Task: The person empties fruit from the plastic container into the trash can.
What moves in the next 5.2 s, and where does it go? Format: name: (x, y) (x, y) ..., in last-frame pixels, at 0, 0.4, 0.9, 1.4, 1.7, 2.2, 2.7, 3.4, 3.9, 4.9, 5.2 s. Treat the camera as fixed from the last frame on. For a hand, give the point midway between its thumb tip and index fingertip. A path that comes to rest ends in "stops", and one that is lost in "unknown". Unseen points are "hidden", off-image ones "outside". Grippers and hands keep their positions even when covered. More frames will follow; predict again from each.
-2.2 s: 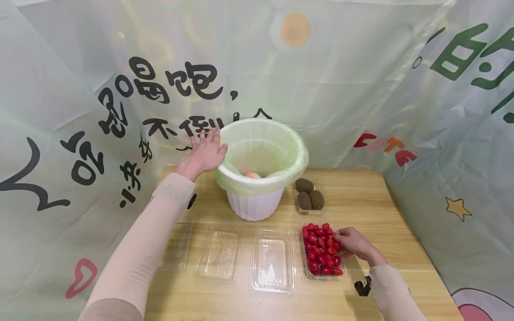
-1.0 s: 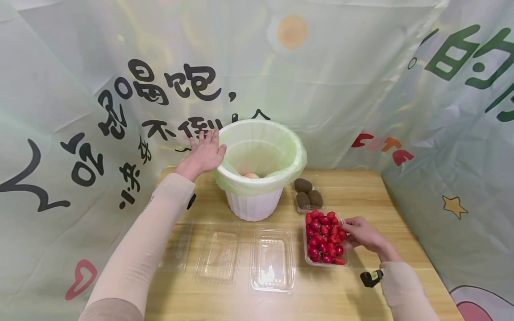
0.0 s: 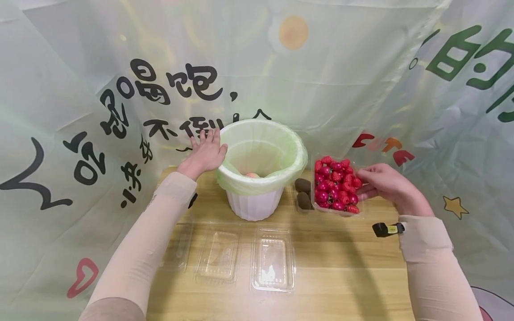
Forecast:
clear plastic container: (337, 188) (331, 168) (312, 145) (292, 135) (284, 132) (278, 124) (273, 123) (270, 124) (270, 123) (269, 120) (270, 116)
bunch of small red fruit: (337, 185) (331, 165) (312, 143) (292, 134) (284, 131) (277, 124) (271, 124) (270, 126) (267, 126) (267, 127) (266, 137)
right hand: (356, 178) (351, 159) (336, 139) (315, 130) (307, 126) (301, 120) (295, 113) (294, 111) (293, 110) (292, 105) (294, 105)

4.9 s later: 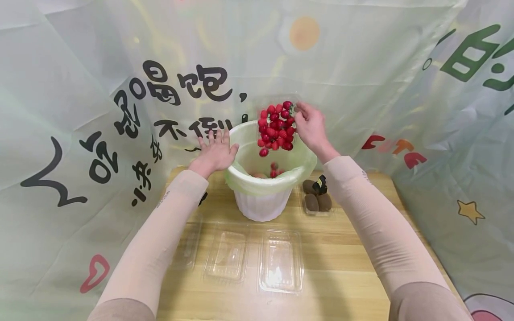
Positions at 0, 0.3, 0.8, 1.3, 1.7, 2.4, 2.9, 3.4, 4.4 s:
clear plastic container: (278, 121) (279, 117) (280, 115) (279, 115) (280, 115) (279, 116) (279, 115) (281, 113) (283, 111)
bunch of small red fruit: (276, 128) (275, 138) (274, 133) (274, 130) (274, 134) (263, 175) stops
right hand: (302, 106) (304, 106) (305, 103) (304, 102) (306, 104) (304, 104) (305, 100) (306, 99) (311, 97)

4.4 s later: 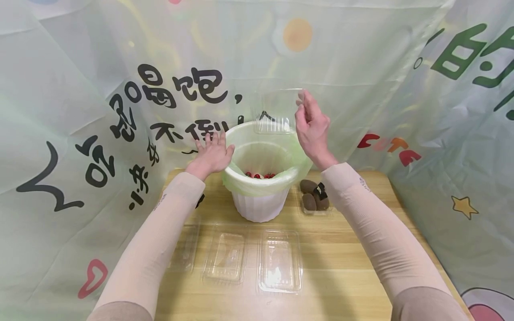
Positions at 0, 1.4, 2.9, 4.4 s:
clear plastic container: (278, 111) (342, 136) (330, 238) (326, 257)
right hand: (305, 98) (373, 126) (348, 231) (348, 226)

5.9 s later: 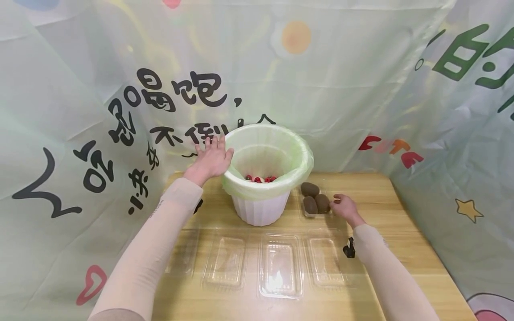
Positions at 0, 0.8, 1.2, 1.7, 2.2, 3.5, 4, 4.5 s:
clear plastic container: (315, 201) (314, 201) (318, 196) (329, 182) (334, 163) (308, 122) (290, 113) (280, 117)
three brown kiwis: (315, 199) (313, 198) (317, 194) (328, 182) (333, 163) (307, 126) (289, 121) (278, 123)
right hand: (339, 200) (336, 202) (339, 199) (351, 186) (359, 165) (335, 126) (318, 123) (307, 124)

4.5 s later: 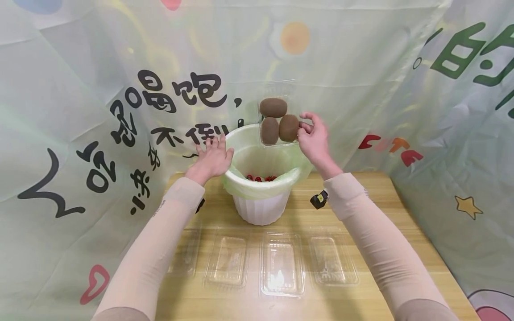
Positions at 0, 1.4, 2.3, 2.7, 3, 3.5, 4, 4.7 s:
clear plastic container: (279, 117) (272, 113) (272, 113) (272, 112) (272, 113) (273, 113) (279, 112) (309, 113)
three brown kiwis: (278, 122) (272, 119) (272, 120) (272, 120) (273, 128) (267, 173) stops
right hand: (306, 123) (300, 118) (301, 120) (300, 119) (301, 119) (303, 118) (309, 118) (336, 121)

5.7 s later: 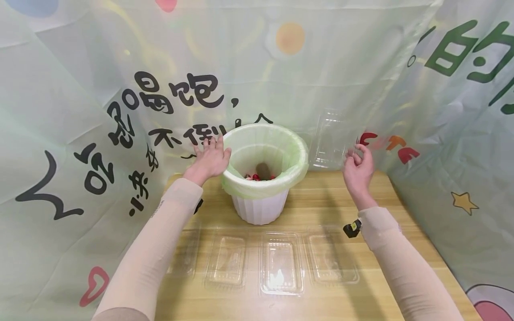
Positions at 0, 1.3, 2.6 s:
clear plastic container: (336, 141) (326, 186) (319, 208)
right hand: (357, 151) (347, 192) (344, 210)

